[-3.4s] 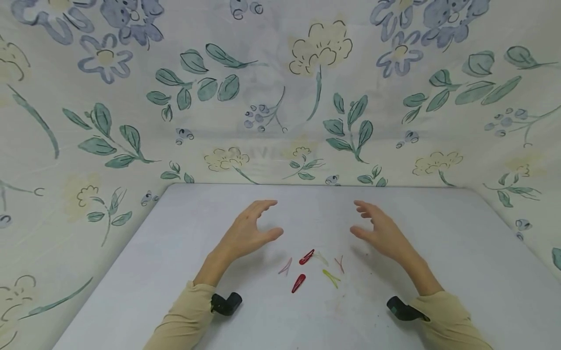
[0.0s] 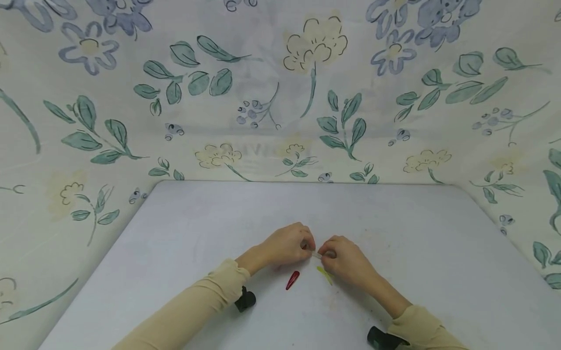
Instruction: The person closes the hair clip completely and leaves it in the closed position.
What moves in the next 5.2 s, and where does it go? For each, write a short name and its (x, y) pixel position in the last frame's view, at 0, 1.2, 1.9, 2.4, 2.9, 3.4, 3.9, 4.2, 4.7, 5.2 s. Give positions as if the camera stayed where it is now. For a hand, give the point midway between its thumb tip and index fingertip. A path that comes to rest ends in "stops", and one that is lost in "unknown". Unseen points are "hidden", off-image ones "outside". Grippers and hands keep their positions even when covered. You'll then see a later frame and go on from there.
white hair clip: (316, 255) (314, 227) (304, 219) (303, 214) (302, 213) (304, 215) stops
left hand: (297, 251) (293, 227) (283, 219) stops
right hand: (308, 256) (305, 228) (298, 220) (295, 215) (292, 213) (292, 216) stops

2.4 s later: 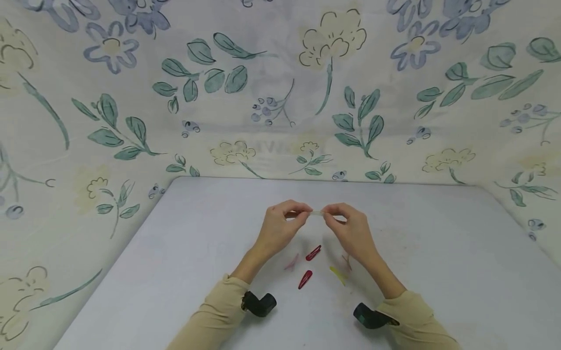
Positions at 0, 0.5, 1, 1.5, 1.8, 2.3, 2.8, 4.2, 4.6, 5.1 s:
white hair clip: (317, 213) (316, 211) (318, 214) (316, 217) (318, 218) (317, 218) (316, 216) (306, 204) (304, 208) (303, 209)
right hand: (309, 213) (306, 211) (305, 214) (305, 217) (306, 218) (306, 216) (306, 217) (296, 204) (294, 207) (294, 208)

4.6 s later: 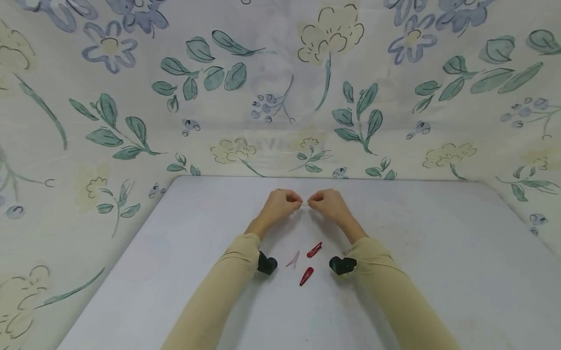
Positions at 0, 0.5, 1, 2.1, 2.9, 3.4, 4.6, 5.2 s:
left hand: (287, 203) (286, 205) (286, 207) (286, 207) (295, 218) (285, 236) (273, 256) (270, 263)
right hand: (295, 203) (295, 204) (294, 207) (299, 208) (307, 230) (300, 237) (281, 249) (281, 257)

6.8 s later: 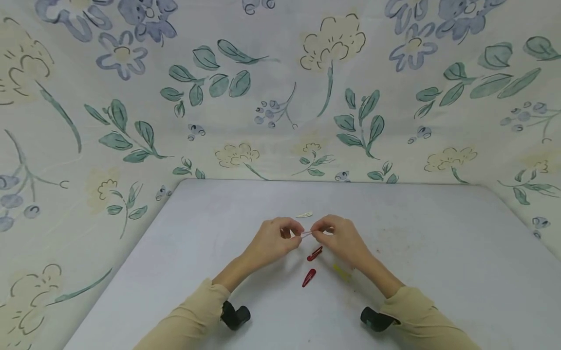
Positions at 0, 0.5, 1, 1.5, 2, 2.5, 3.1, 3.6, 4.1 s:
pink hair clip: (307, 233) (312, 222) (317, 215) stops
left hand: (287, 235) (292, 223) (297, 215) stops
right hand: (298, 232) (303, 222) (309, 214) stops

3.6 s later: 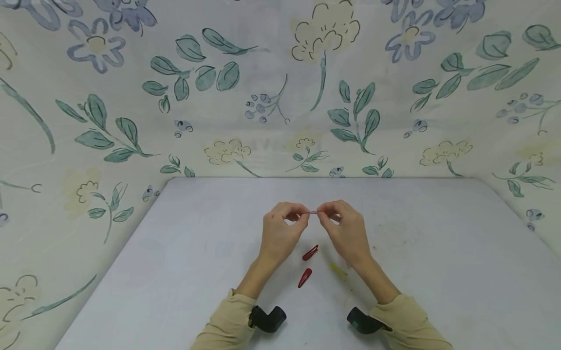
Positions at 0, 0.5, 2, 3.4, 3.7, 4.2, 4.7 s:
pink hair clip: (314, 212) (312, 213) (323, 189) (326, 210) stops
left hand: (293, 213) (292, 213) (304, 191) (309, 208) stops
right hand: (305, 212) (302, 211) (312, 192) (315, 209) (316, 209) stops

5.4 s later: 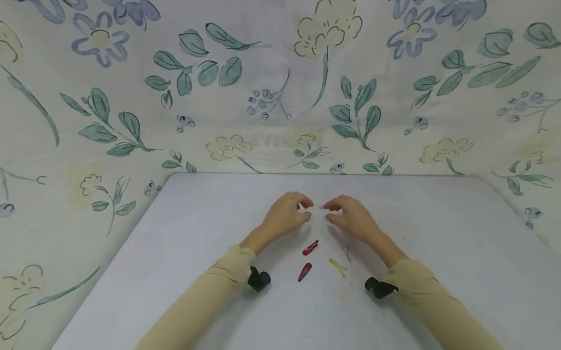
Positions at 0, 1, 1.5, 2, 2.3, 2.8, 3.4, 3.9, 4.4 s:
red hair clip: (310, 248) (310, 248) (311, 247) (311, 247) (311, 248) (310, 248) (309, 245) (308, 241) (308, 233)
left hand: (296, 209) (290, 243) (291, 251) (290, 250) (289, 251) (288, 250) (288, 244) (287, 241) (287, 233)
right hand: (310, 211) (300, 238) (301, 244) (301, 246) (301, 246) (301, 247) (300, 245) (300, 242) (298, 233)

